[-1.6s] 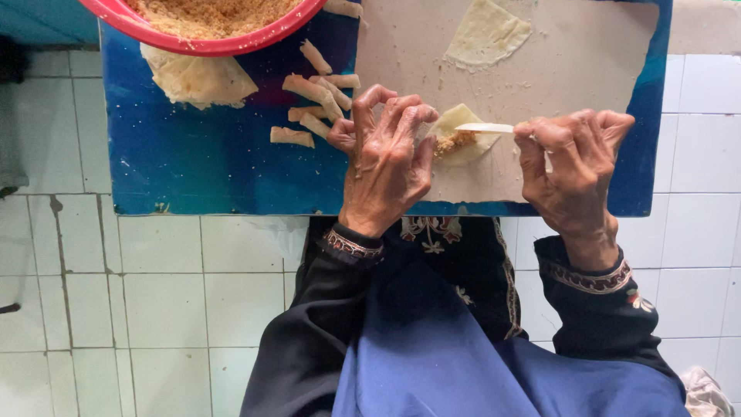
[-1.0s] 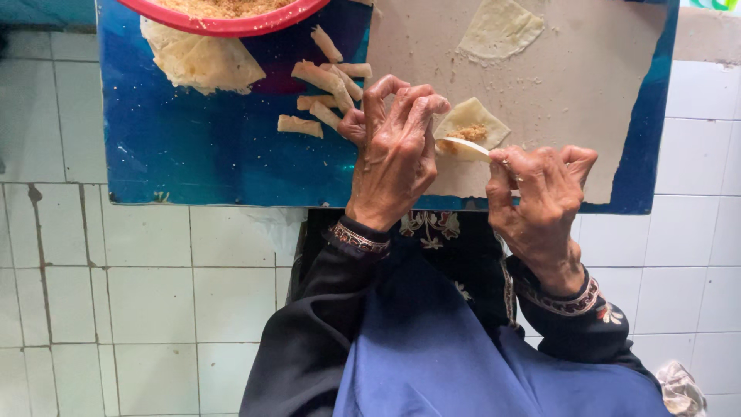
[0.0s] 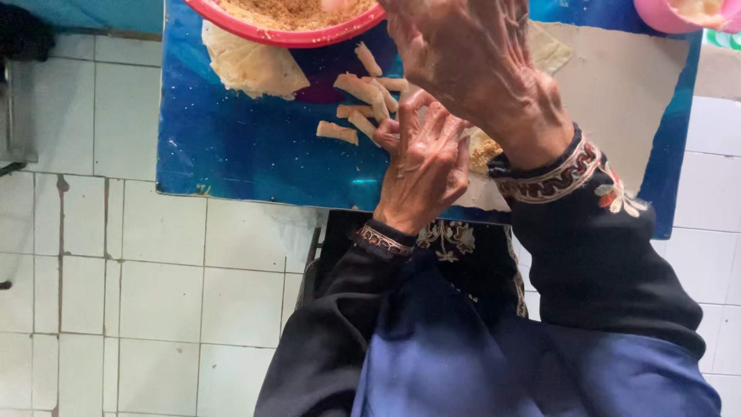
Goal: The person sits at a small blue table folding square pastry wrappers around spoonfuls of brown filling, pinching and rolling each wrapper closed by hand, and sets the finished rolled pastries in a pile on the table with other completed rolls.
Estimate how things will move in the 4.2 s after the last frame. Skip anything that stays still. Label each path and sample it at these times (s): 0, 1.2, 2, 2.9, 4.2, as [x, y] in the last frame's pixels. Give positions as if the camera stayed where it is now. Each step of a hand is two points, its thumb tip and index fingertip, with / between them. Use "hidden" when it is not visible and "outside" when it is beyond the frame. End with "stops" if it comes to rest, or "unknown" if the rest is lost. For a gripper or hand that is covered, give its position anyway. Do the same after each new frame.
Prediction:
pale pastry wrapper: [482, 149] [525, 147] [548, 143] [569, 133] [578, 110]
left hand: [459, 141]/[470, 121] [489, 163]/[486, 151] [537, 155]/[541, 148] [551, 157]/[560, 146] [569, 121]/[572, 116]

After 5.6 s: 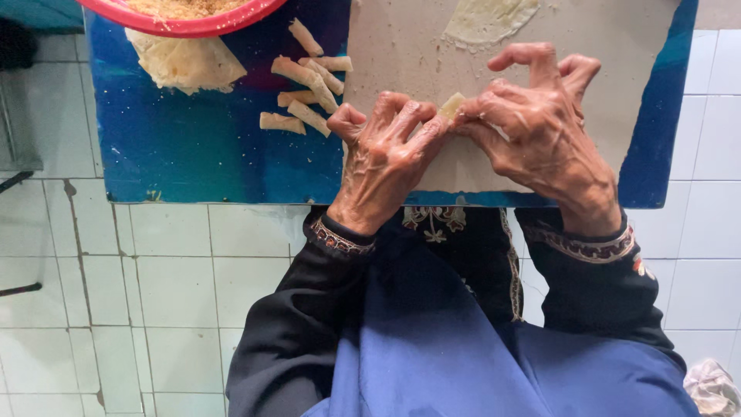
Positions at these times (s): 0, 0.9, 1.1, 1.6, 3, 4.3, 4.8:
pale pastry wrapper: [452, 112] [454, 105] [453, 103] [458, 99] [446, 56] [299, 27] [299, 27]
left hand: [435, 138]/[449, 118] [434, 131]/[447, 109] [427, 130]/[450, 106] [429, 121]/[444, 93] [390, 101]/[401, 37] [426, 144]/[396, 113] [435, 129]/[406, 106]
right hand: [464, 121]/[469, 115] [471, 113]/[466, 110] [470, 113]/[467, 110] [474, 106]/[471, 105] [457, 88]/[452, 57] [475, 33]/[471, 21] [536, 12]/outside

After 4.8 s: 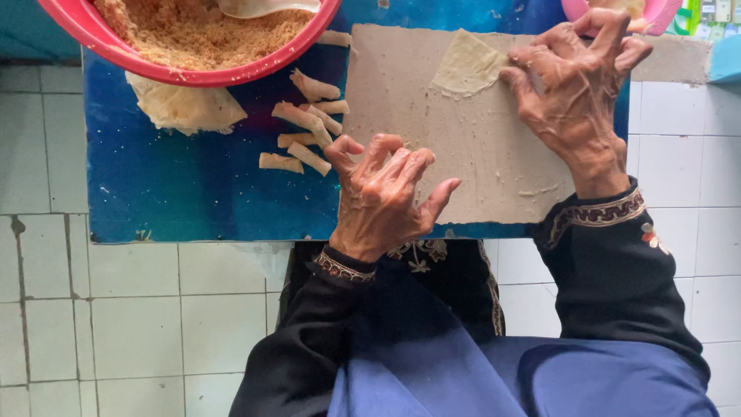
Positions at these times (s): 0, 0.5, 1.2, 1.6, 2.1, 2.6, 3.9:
white plastic spoon: [269, 6] [269, 6] [269, 6] [269, 6] [269, 6] [269, 6] outside
pale pastry wrapper: [469, 65] [469, 65] [453, 51] [435, 124] [430, 109] [430, 155] [418, 176]
left hand: [453, 181]/[428, 162] [453, 178]/[427, 161] [436, 163]/[414, 145] [441, 172]/[384, 122] [398, 145]/[387, 132] [395, 182]/[413, 177] [412, 185]/[392, 140]
right hand: [527, 80]/[523, 69] [510, 71]/[513, 65] [463, 25]/[456, 13] [448, 101]/[450, 87] [453, 110]/[457, 93] [459, 154]/[459, 143] outside

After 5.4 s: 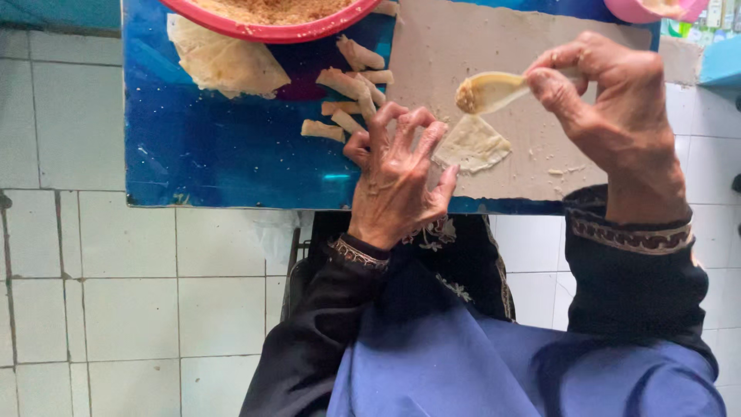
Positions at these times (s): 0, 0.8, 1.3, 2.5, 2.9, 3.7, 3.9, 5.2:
white plastic spoon: [512, 86] [513, 143] [512, 145] outside outside [529, 135] [517, 151] [351, 15]
pale pastry wrapper: [471, 145] [486, 150] [488, 153] [444, 156] [454, 148] [484, 159] [492, 160] [492, 151]
left hand: [451, 174]/[440, 130] [459, 176]/[452, 143] [458, 180]/[452, 152] [451, 166]/[437, 130] [457, 169]/[446, 135] [456, 184]/[451, 158] [465, 183]/[464, 162] [461, 171]/[460, 164]
right hand: [532, 75]/[534, 70] [552, 160]/[548, 153] [566, 154]/[547, 154] outside outside [566, 139]/[560, 136] [561, 170]/[556, 165] [528, 158]/[535, 150]

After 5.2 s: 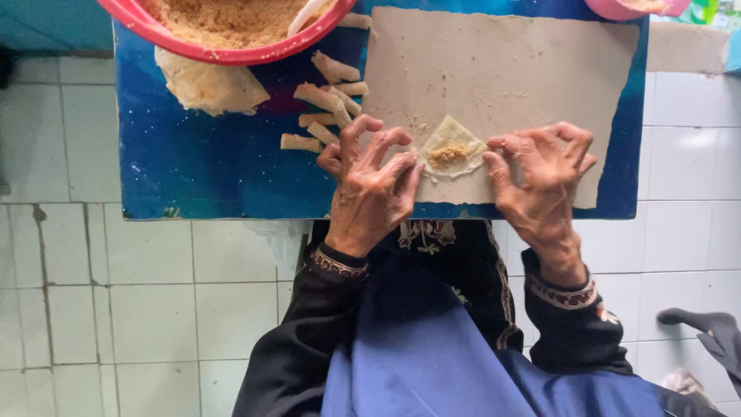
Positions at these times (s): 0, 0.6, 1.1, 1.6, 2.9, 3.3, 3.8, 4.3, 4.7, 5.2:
pale pastry wrapper: [452, 149] [471, 160] [474, 158] [472, 156] [473, 153] [472, 149] [467, 143] stops
left hand: [419, 170]/[414, 163] [443, 175]/[446, 170] [459, 171]/[465, 155] [454, 182]/[466, 171] [461, 183]/[465, 169] [457, 166]/[465, 158] [460, 157]/[465, 155] [466, 160]/[463, 152] [462, 164]/[466, 151] [455, 155]/[466, 141]
right hand: [489, 155]/[496, 147] [488, 170]/[500, 161] [485, 172]/[494, 162] [483, 175]/[494, 155] [480, 178]/[474, 167] [485, 167]/[480, 157] [479, 156]/[480, 144] [471, 163]/[475, 149] [474, 155]/[478, 148] [473, 152]/[477, 141]

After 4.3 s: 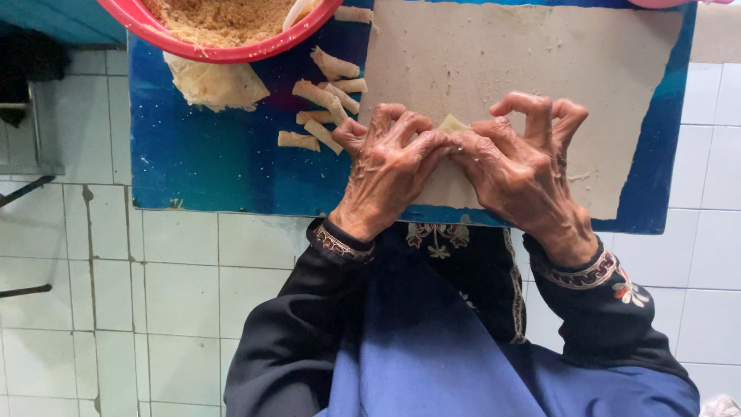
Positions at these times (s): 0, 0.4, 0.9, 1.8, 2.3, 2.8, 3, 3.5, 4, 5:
pale pastry wrapper: [453, 129] [451, 128] [450, 127] [452, 123] [449, 120] [442, 97] [437, 80] hidden hidden hidden
bunch of rolled pastries: [318, 114] [318, 114] [318, 114] [318, 114] [318, 114] [318, 114] [318, 114] [318, 114] [312, 121] [286, 153]
left hand: [446, 152]/[442, 143] [441, 156]/[444, 141] [435, 146]/[446, 131] [424, 139]/[441, 123] [429, 136]/[436, 101] [401, 123]/[398, 76] [415, 129]/[402, 80] [302, 167]/[236, 120] [290, 159]/[235, 115] [269, 158]/[219, 129]
right hand: [453, 155]/[456, 140] [459, 147]/[463, 139] [457, 143]/[460, 131] [461, 137]/[461, 130] [459, 140]/[456, 118] [449, 113]/[450, 81] [441, 94]/[437, 81] [345, 43]/[342, 21] [307, 148]/[294, 81] [291, 165]/[261, 143]

